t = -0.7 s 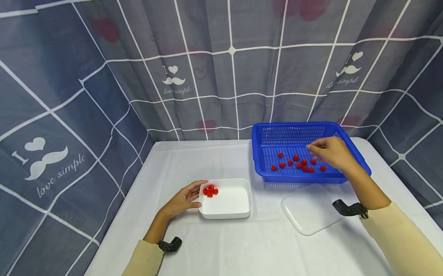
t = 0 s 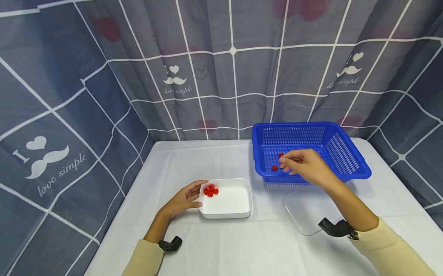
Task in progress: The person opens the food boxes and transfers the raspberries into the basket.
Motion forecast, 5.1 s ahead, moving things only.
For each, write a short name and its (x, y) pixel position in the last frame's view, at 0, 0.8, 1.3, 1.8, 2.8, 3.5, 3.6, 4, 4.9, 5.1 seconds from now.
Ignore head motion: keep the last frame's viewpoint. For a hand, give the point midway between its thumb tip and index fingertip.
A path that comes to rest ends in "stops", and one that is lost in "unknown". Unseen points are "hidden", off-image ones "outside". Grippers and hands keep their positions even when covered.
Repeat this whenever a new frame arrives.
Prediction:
red raspberry: (212, 187) (212, 187) (212, 187) (212, 187) (212, 187) (215, 191) (216, 191) (218, 193) (222, 189) (224, 186)
right hand: (280, 163) (243, 185) (230, 191) (221, 194) (214, 193) (216, 197) (216, 198) (217, 198) (221, 194) (224, 191)

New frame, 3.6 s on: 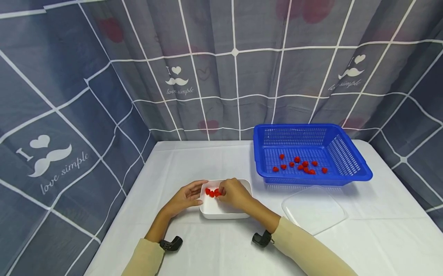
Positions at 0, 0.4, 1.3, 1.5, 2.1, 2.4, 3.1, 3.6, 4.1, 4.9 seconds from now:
red raspberry: (217, 192) (218, 193) (223, 190) (225, 187) (235, 178) (241, 172) (255, 163) (267, 153) (272, 151) (272, 155)
right hand: (217, 198) (218, 198) (222, 194) (225, 191) (234, 182) (242, 177) (255, 167) (268, 156) (273, 154) (274, 157)

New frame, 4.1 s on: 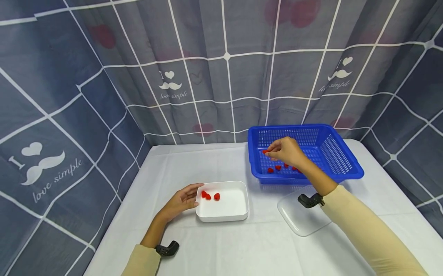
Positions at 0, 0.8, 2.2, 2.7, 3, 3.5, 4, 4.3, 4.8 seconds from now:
red raspberry: (265, 152) (266, 156) (270, 163) stops
right hand: (267, 155) (268, 158) (270, 155) (266, 151) (259, 157) (240, 175) (225, 188) (222, 192) (218, 197)

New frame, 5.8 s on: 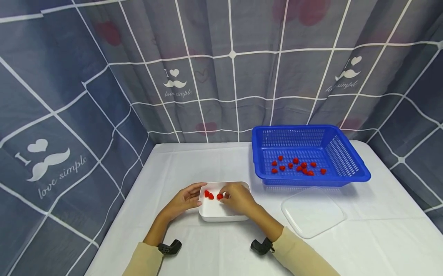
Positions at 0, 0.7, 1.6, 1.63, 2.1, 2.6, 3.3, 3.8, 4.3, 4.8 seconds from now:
red raspberry: (219, 196) (221, 197) (221, 198) (221, 198) (220, 196) (222, 190) (231, 177) (241, 168) (255, 158) (275, 152)
right hand: (218, 201) (219, 199) (219, 201) (219, 201) (218, 199) (220, 192) (230, 179) (241, 170) (256, 159) (275, 152)

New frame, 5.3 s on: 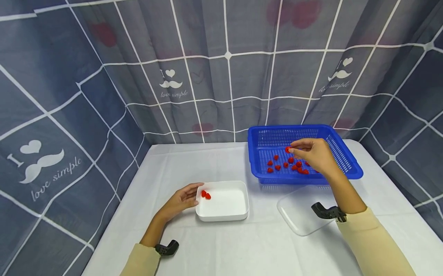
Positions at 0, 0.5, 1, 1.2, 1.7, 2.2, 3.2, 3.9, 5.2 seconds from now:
red raspberry: (289, 150) (301, 148) (304, 149) (305, 150) (305, 153) (304, 156) (306, 159) stops
right hand: (290, 149) (303, 147) (306, 149) (307, 150) (307, 153) (307, 156) (301, 148) (285, 152) (223, 191)

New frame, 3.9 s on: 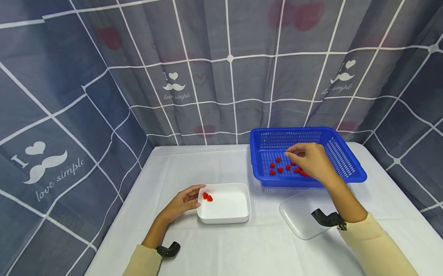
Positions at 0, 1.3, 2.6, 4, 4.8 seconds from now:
right hand: (286, 154) (225, 193) (209, 199) (208, 203) (210, 199)

